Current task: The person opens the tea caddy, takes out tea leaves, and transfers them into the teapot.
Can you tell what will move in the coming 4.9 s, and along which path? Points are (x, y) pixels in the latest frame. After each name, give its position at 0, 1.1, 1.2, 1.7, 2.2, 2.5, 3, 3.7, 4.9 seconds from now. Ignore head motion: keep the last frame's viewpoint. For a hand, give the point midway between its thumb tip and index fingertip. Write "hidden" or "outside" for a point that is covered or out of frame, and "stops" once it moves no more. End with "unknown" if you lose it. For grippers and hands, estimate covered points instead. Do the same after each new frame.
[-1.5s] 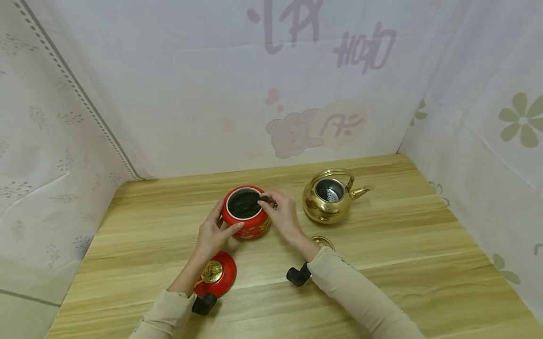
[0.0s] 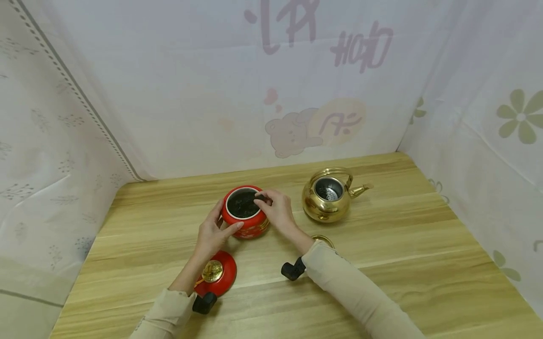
dark-handled tea scoop: (255, 198) (264, 200) (266, 200) (268, 199) (276, 195) (287, 194) (322, 194) (356, 195) (359, 191)
right hand: (248, 199) (263, 199) (265, 199) (272, 196) (286, 194) (299, 193) (339, 195) (372, 196) (374, 192)

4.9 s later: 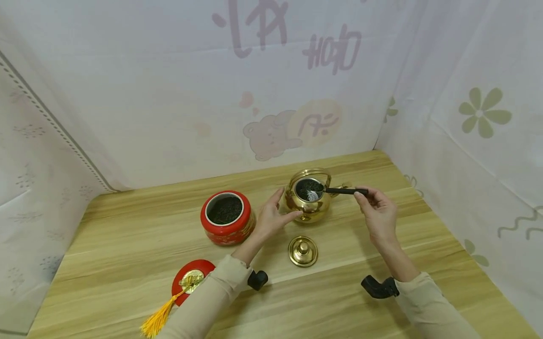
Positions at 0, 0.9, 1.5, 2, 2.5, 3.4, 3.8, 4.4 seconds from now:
dark-handled tea scoop: (337, 190) (333, 188) (330, 188) (328, 188) (328, 188) (381, 191) (372, 203) (361, 210)
right hand: (352, 190) (346, 189) (342, 188) (338, 185) (337, 185) (394, 192) (381, 202) (369, 219)

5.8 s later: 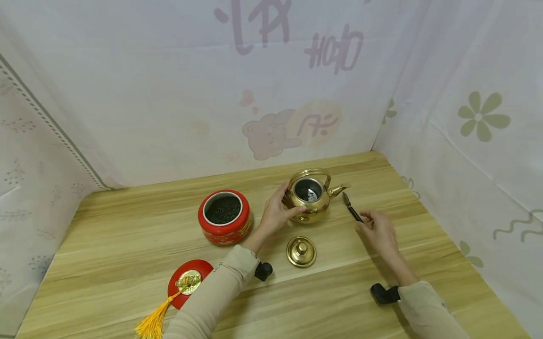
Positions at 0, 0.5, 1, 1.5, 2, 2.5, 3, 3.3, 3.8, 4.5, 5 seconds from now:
gold teapot lid: (301, 251) (301, 251) (301, 251) (301, 252) (301, 251) (309, 239) (319, 203) (314, 195) (310, 190) stops
right hand: (353, 221) (313, 235) (295, 248) (294, 252) (295, 251) (304, 238) (317, 202) (311, 194) (306, 188) (304, 184) (302, 183)

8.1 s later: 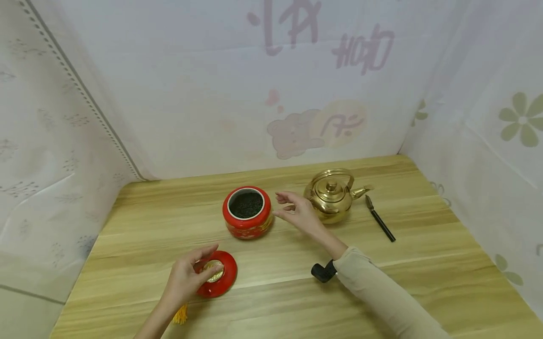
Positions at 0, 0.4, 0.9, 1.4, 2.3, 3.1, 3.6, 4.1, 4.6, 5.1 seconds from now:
red caddy lid with yellow tassel: (215, 274) (215, 274) (215, 274) (214, 274) (213, 274) (214, 274) (213, 272) (211, 252) (214, 230) (228, 208)
left hand: (213, 259) (210, 265) (208, 269) (206, 272) (204, 275) (205, 274) (203, 271) (199, 251) (200, 228) (215, 205)
right hand: (268, 203) (263, 204) (260, 203) (259, 202) (254, 203) stops

